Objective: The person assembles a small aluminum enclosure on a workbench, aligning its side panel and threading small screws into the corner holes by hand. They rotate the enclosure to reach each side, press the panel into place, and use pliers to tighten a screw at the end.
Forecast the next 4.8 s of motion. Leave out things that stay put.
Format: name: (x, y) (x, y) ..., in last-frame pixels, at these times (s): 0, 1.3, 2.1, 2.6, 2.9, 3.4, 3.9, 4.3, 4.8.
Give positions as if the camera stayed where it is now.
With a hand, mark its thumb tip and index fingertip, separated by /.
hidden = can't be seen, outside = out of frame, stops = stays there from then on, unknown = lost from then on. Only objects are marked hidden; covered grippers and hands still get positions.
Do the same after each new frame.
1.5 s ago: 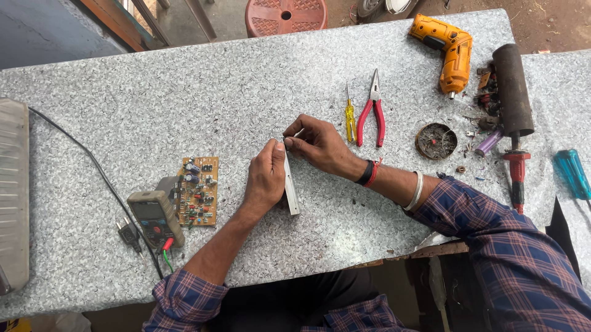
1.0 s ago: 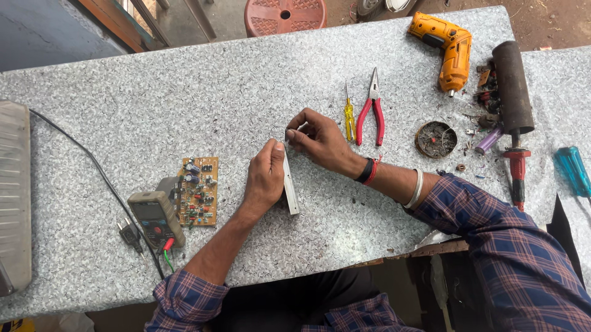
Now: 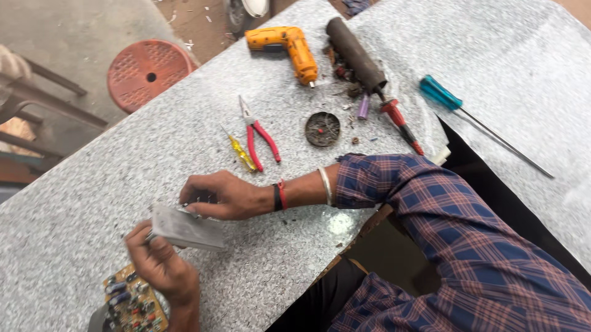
aluminum finned heat sink panel: (187, 229) (175, 232) (200, 233) (195, 232) (196, 231) (189, 227) (190, 227) (186, 234) (172, 236)
left hand: (159, 239)/(159, 228) (149, 245)/(163, 203) (165, 222)/(201, 208) (163, 220)/(198, 202) (160, 224)/(194, 196) (154, 221)/(187, 193) (154, 221)/(188, 192) (146, 227)/(182, 194) (126, 235)/(168, 202)
right hand: (194, 211)/(186, 201) (193, 220)/(182, 209) (195, 237)/(177, 237) (200, 244)/(186, 242) (210, 256)/(194, 259) (207, 258)/(188, 266) (202, 257)/(187, 264) (181, 173)/(176, 173) (190, 205)/(157, 219)

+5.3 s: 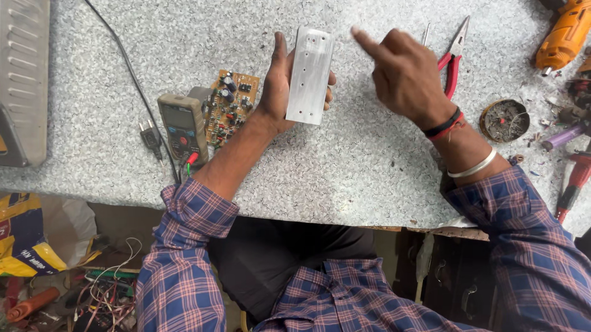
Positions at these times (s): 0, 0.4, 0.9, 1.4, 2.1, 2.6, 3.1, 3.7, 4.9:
aluminum finned heat sink panel: (310, 76) (310, 76) (320, 80) (322, 67) (333, 52) (339, 81) (339, 94) (348, 94) (351, 86)
small yellow screwdriver: (427, 35) (427, 35) (427, 35) (427, 35) (427, 35) (427, 35) (427, 35) (427, 35) (442, 75)
small flat metal blade: hidden hidden (368, 61) (358, 79) (379, 48) (377, 80) hidden hidden (392, 68)
left hand: (272, 38)/(328, 50) (281, 40)/(333, 55) (302, 61)/(329, 37) (335, 87)/(322, 32) (336, 83)/(320, 31) (336, 111)/(334, 54) (339, 121)/(348, 59) (337, 117)/(350, 57) (344, 115)/(352, 54)
right hand: (377, 58)/(351, 34) (377, 64)/(362, 36) (375, 59)/(367, 38) (363, 73)/(352, 50) (385, 46)/(383, 34) (362, 80)/(358, 75) (356, 93)/(352, 91) (375, 75)/(373, 70) (443, 38)/(448, 40)

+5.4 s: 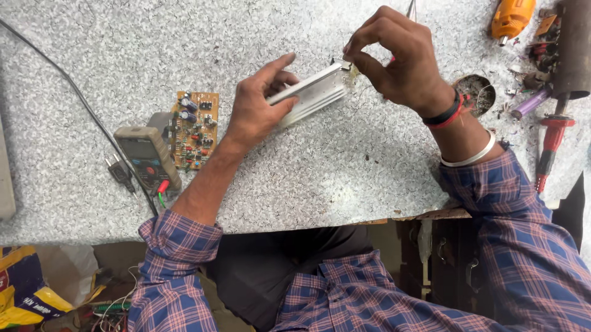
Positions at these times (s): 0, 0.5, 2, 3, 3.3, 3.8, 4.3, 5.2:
aluminum finned heat sink panel: (307, 95) (289, 69) (286, 101) (272, 103) (276, 103) (280, 86) (286, 94) (291, 99)
small yellow screwdriver: (353, 72) (361, 76) (326, 92) (290, 91) (294, 90) (294, 87) (287, 95) (293, 91)
left hand: (297, 100)/(293, 53) (275, 67)/(268, 53) (279, 80)/(288, 58) (238, 73)/(286, 49) (252, 76)/(289, 48) (302, 102)/(302, 71) (314, 110)/(300, 69) (301, 112)/(295, 72)
right hand: (351, 52)/(360, 49) (343, 59)/(352, 46) (302, 105)/(308, 102) (313, 88)/(315, 78) (310, 93)/(307, 79) (315, 85)/(317, 74) (309, 101)/(324, 107) (312, 104)/(336, 93)

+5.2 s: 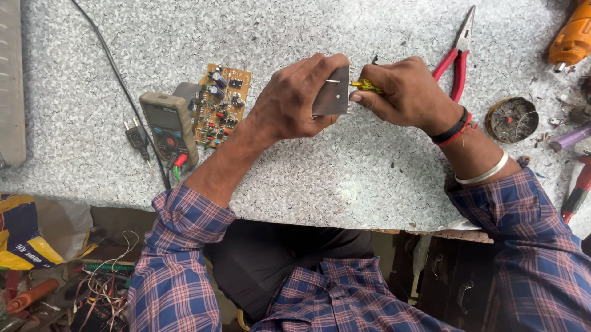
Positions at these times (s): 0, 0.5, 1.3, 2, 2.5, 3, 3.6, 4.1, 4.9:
aluminum finned heat sink panel: (332, 92) (335, 103) (333, 104) (329, 92) (336, 96) (336, 85) (347, 76) (344, 75) (338, 73)
small yellow screwdriver: (363, 86) (358, 96) (341, 97) hidden hidden (357, 89) (390, 91) hidden hidden
left hand: (339, 107)/(345, 64) (331, 90)/(341, 72) (328, 93)/(333, 80) (332, 82)/(326, 61) (342, 91)/(336, 64) (342, 92)/(335, 53) (334, 93)/(323, 70) (333, 74)/(313, 66) (321, 91)/(309, 65)
right hand: (352, 100)/(378, 93) (359, 107)/(366, 116) (345, 107)/(364, 126) (345, 95)/(350, 95) (345, 96)/(348, 87) (340, 124)/(346, 92) (367, 98)/(357, 80) (366, 91)/(356, 86) (392, 94)/(376, 63)

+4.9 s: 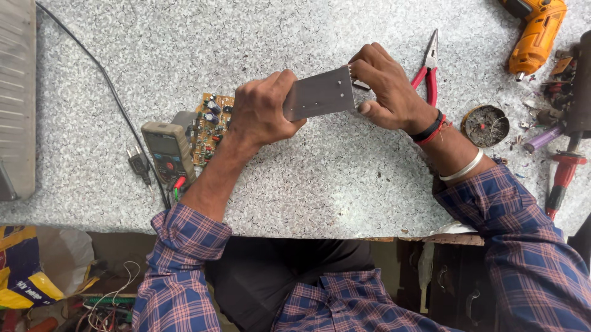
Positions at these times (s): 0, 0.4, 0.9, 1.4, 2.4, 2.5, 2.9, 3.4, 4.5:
small yellow screwdriver: hidden hidden (353, 75) (356, 81) (362, 81) stops
right hand: (365, 109)/(352, 83) (339, 117)/(336, 70) (334, 110)/(341, 73) (339, 116)/(344, 81) (350, 126)/(342, 64) (352, 125)/(341, 64) (371, 107)/(341, 65) (382, 89)/(339, 65) (378, 95)/(340, 64)

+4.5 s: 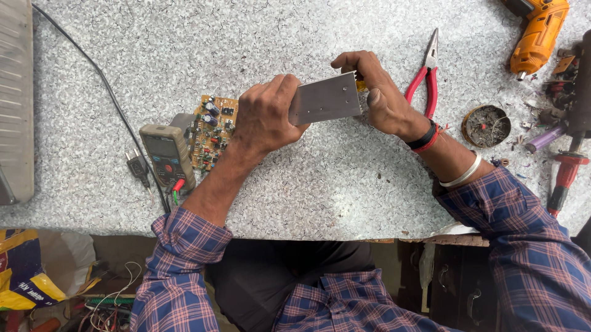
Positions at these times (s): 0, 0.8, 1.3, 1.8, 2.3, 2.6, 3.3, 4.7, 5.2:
aluminum finned heat sink panel: (324, 100) (320, 92) (316, 90) (317, 92) (317, 90) (318, 90) (319, 90) (318, 102) (321, 121)
small yellow screwdriver: (360, 84) (358, 89) (355, 86) (357, 84) (351, 79) hidden hidden (321, 93) (326, 111)
left hand: (310, 110)/(295, 91) (305, 102)/(289, 87) (306, 109)/(290, 88) (305, 108)/(291, 89) (305, 102)/(288, 86) (307, 103)/(288, 86) (306, 102)/(288, 86) (335, 114)/(303, 92) (320, 140)/(314, 111)
right hand: (377, 97)/(338, 65) (361, 106)/(335, 75) (340, 112)/(335, 80) (355, 104)/(341, 83) (354, 76)/(345, 78) (354, 76)/(346, 76) (346, 90)/(337, 91) (323, 118)/(336, 110) (341, 143)/(348, 109)

